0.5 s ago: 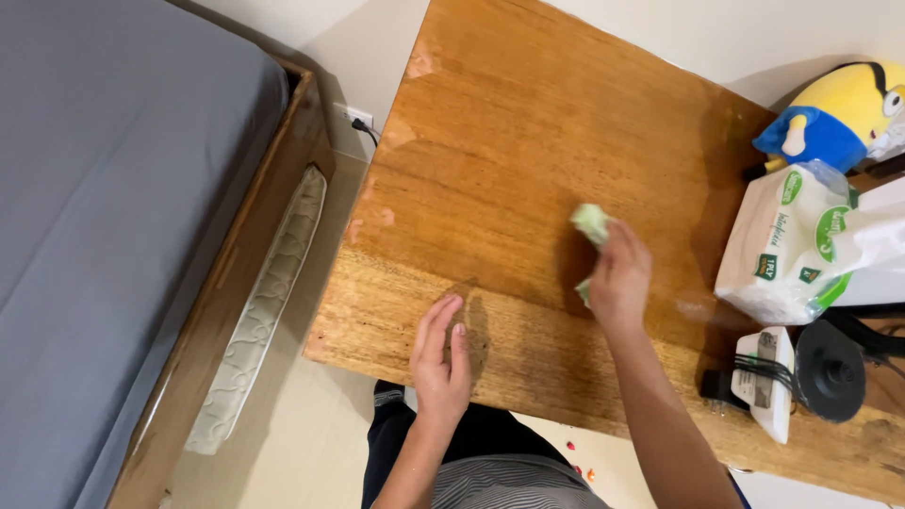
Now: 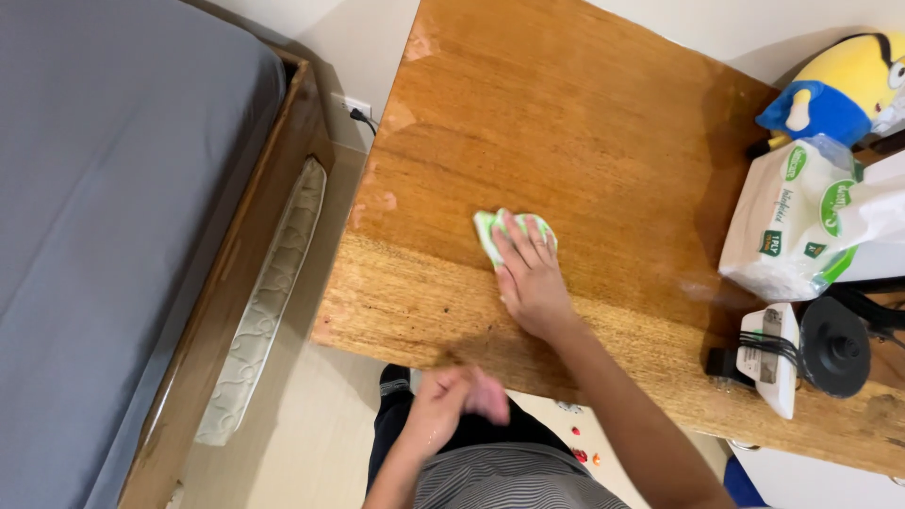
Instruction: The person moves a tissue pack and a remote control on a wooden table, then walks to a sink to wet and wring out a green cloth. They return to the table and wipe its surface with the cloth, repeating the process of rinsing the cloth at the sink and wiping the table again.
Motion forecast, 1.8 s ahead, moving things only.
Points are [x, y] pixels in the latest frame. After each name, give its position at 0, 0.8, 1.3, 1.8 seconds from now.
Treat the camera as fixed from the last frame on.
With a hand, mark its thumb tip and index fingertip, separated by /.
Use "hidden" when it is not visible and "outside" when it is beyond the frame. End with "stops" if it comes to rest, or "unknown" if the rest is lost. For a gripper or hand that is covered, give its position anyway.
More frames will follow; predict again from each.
green cloth: [509, 233] [581, 270] [436, 291] [515, 157]
left hand: [461, 363]/[476, 388] [441, 354]/[484, 371] [423, 352]/[468, 367] [400, 356]/[448, 372]
right hand: [502, 272]/[496, 230] [589, 290]/[596, 262] [445, 319]/[415, 304] [505, 180]/[510, 146]

